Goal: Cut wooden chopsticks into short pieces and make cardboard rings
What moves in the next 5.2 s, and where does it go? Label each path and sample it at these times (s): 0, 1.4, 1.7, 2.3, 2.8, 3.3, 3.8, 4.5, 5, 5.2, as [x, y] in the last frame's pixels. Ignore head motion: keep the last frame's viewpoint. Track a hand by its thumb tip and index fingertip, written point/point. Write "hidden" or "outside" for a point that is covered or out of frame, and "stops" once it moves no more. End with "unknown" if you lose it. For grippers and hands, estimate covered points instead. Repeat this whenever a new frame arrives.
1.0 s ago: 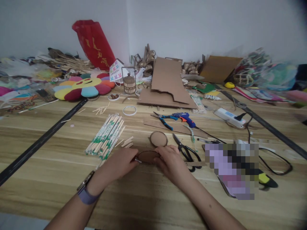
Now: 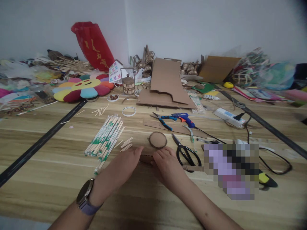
cardboard disc with strip rim: [147, 158] [126, 134] [125, 134] [131, 136] [139, 144] [143, 148] [145, 151] [145, 152] [147, 154] [147, 154]
black scissors: [185, 153] [185, 153] [180, 145] [191, 150] stops
left hand: [129, 157]/[142, 149] [127, 131]/[125, 129] [126, 131]/[124, 128] [135, 136]/[131, 132] [141, 144]/[139, 140] [143, 147]/[138, 143] [144, 150]/[142, 147] [144, 156]/[142, 148] [143, 157]/[144, 152] [143, 158]/[145, 154]
right hand: [154, 161]/[153, 164] [136, 189]/[135, 186] [171, 164]/[170, 164] [158, 162]/[156, 161] [161, 150]/[159, 147] [162, 151]/[159, 148] [159, 153]/[156, 150] [156, 155]/[155, 153] [162, 152]/[159, 154] [161, 154]/[159, 157]

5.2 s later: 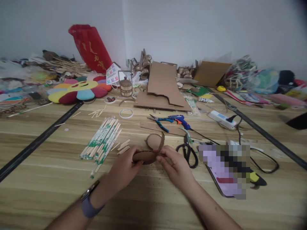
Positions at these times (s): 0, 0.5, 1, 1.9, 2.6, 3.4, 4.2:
cardboard disc with strip rim: [144, 157] [144, 158] [144, 158] [146, 162] [146, 163] [146, 161] [148, 161]
left hand: [140, 160]/[142, 156] [139, 160]/[142, 151] [143, 156]/[144, 158] [144, 161]/[144, 164] [145, 162]/[147, 162] unknown
right hand: [158, 156]/[156, 159] [155, 158]/[154, 162] [155, 155]/[151, 153] [154, 159]/[150, 158] [153, 161]/[149, 161] [155, 160]/[151, 150] [153, 165]/[147, 159]

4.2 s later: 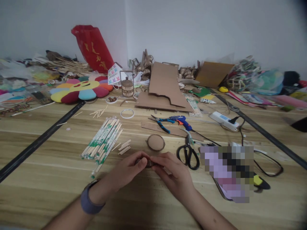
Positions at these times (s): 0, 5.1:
cardboard disc with strip rim: [149, 162] [158, 141]
left hand: [149, 158]/[151, 164] [162, 150]/[160, 135]

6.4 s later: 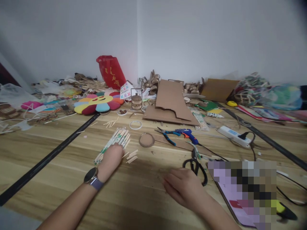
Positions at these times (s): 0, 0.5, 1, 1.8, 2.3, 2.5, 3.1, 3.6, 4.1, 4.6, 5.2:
left hand: [121, 150]/[120, 154] [120, 145]/[122, 144] [128, 134]/[125, 135] [109, 120]/[106, 119] [103, 133]/[102, 134] [97, 146]/[98, 148] [97, 171]/[102, 160] [115, 207]/[127, 182] [132, 154]/[135, 142] [108, 174]/[110, 159] [130, 196]/[136, 171]

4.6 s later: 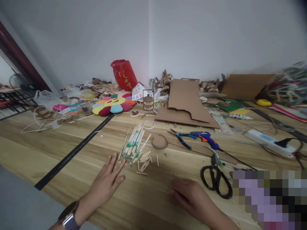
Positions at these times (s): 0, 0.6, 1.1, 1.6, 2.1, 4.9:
pile of short chopstick pieces: [145, 162] [145, 161] [152, 162] [149, 159] stops
left hand: [122, 173]/[123, 158] [143, 197]/[149, 172] [163, 175]/[160, 155] [137, 142]/[136, 136] [107, 132]/[104, 130] [167, 170]/[163, 171]
right hand: [172, 188]/[177, 199] [171, 191]/[177, 202] [186, 170]/[181, 156] [181, 172]/[176, 160] [178, 173]/[174, 162] unknown

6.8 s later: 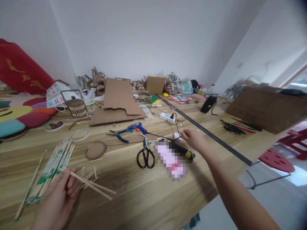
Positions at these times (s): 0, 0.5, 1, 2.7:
pair of wooden chopsticks: hidden [97, 187] [102, 195] hidden
right hand: [179, 132]/[182, 139] [189, 127]/[188, 128] [173, 126]/[171, 127] [180, 128]/[184, 125]

